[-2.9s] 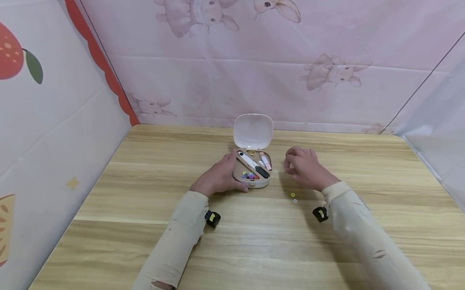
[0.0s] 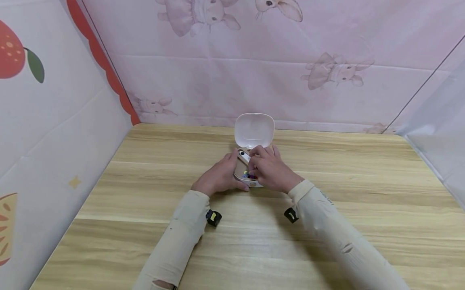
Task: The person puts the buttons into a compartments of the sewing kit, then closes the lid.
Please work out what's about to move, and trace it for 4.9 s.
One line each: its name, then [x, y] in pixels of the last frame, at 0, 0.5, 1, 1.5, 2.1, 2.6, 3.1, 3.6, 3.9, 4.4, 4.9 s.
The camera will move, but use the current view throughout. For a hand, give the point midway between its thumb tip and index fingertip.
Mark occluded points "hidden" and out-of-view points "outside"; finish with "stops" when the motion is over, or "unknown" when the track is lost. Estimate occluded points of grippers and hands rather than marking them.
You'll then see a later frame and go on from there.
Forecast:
right hand: [248, 174] [249, 174] [248, 174] [248, 173] [248, 172] [262, 168] [276, 171] [282, 175] [286, 181] [289, 190] [290, 190]

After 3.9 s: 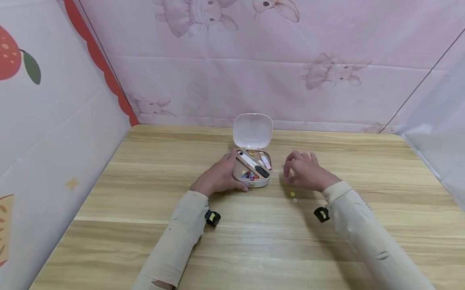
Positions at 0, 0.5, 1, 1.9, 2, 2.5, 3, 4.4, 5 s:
right hand: [285, 181] [287, 190] [289, 190] [285, 185] [285, 185] [283, 183] [285, 183] [270, 170] [261, 172]

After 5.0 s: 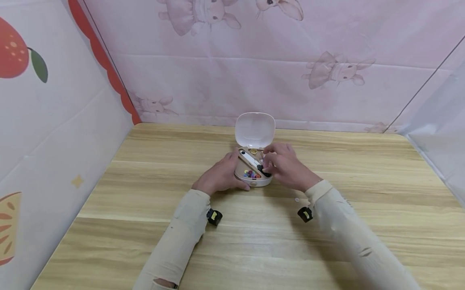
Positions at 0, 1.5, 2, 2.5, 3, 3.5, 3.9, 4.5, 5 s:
right hand: [263, 171] [255, 174] [254, 175] [253, 175] [254, 174] [265, 171] [275, 171] [286, 179] [291, 192]

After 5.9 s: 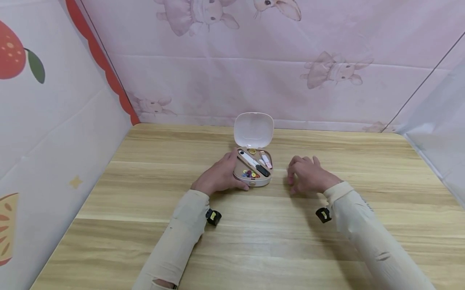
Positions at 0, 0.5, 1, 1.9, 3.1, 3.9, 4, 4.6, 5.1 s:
right hand: [287, 190] [286, 186] [285, 185] [285, 183] [282, 174] [273, 167] [271, 167] [261, 167] [255, 170]

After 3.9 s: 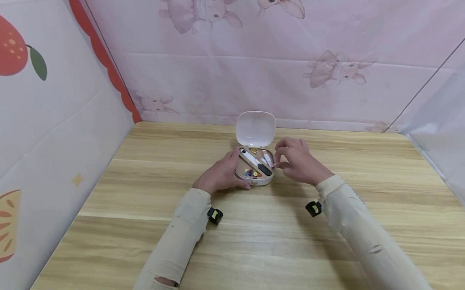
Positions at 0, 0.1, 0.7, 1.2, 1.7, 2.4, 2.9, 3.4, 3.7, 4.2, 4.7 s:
right hand: [275, 166] [273, 166] [263, 167] [257, 169] [252, 173] [249, 175] [248, 175] [249, 173] [249, 173] [249, 173] [249, 169]

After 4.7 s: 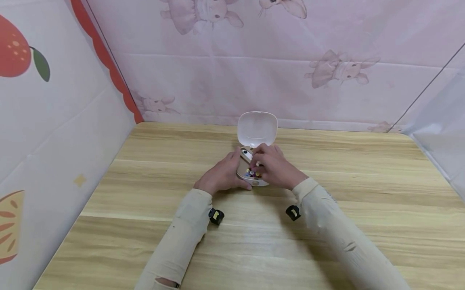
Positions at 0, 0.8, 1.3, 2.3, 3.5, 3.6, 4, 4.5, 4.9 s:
white hinged sewing kit lid: [258, 129] [258, 129] [258, 129] [258, 131] [259, 132] [260, 133] [260, 133] [261, 135] [260, 140]
left hand: [242, 165] [241, 156] [235, 134] [237, 133] [238, 132] [239, 132] [241, 130] [240, 131] [239, 136]
right hand: [251, 170] [271, 146] [274, 138] [269, 136] [272, 136] [274, 134] [275, 132] [277, 134] [275, 139]

